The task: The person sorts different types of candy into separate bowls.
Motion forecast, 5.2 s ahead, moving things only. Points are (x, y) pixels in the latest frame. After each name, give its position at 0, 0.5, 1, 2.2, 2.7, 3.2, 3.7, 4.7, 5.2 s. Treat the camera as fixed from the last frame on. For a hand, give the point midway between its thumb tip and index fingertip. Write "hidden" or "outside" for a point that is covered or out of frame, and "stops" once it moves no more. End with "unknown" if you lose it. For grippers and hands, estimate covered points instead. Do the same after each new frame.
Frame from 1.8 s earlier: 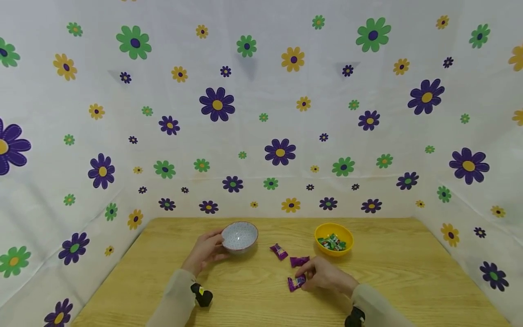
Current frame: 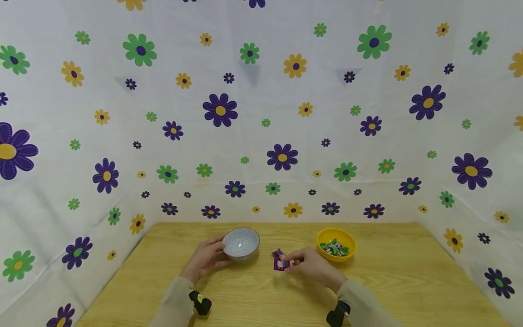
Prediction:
purple wrapped candy: (282, 264) (273, 254) (265, 246) (250, 237) (250, 250) (239, 249) stops
right hand: (273, 259) (266, 250) (258, 243) (243, 234) (242, 235) (253, 233) (268, 234) (292, 253) (294, 259)

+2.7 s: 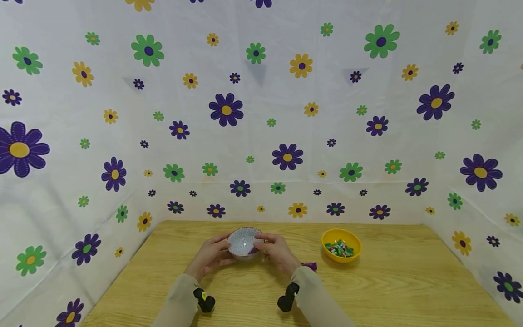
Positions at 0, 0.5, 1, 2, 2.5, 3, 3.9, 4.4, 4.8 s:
purple wrapped candy: (254, 249) (243, 248) stops
right hand: (247, 234) (258, 232) (273, 233) (297, 253) (299, 258) (297, 264) (296, 266) (294, 264) (291, 260)

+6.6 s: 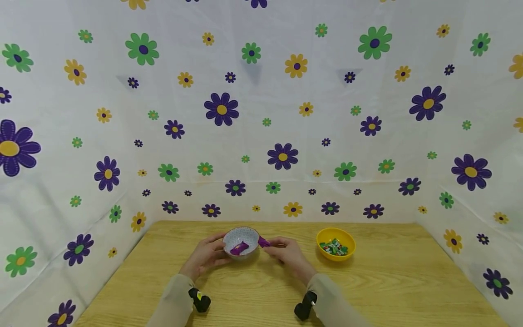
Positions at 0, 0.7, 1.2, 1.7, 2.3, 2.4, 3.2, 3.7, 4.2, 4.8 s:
purple wrapped candy: (265, 243) (254, 240) (246, 244) (245, 248) stops
right hand: (256, 240) (246, 237) (241, 237) (246, 233) (261, 231) (263, 231) (274, 243) (271, 248) stops

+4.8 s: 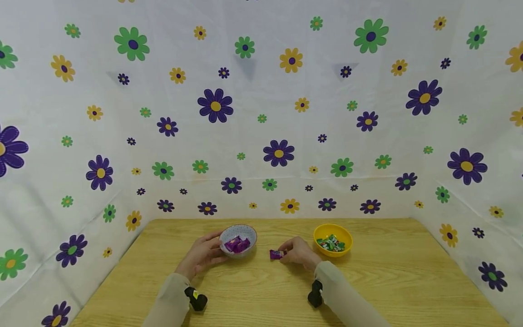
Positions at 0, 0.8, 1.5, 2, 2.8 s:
purple wrapped candy: (277, 254) (276, 246) (275, 240) (267, 242) (254, 238)
right hand: (270, 249) (268, 244) (266, 238) (260, 240) (249, 236)

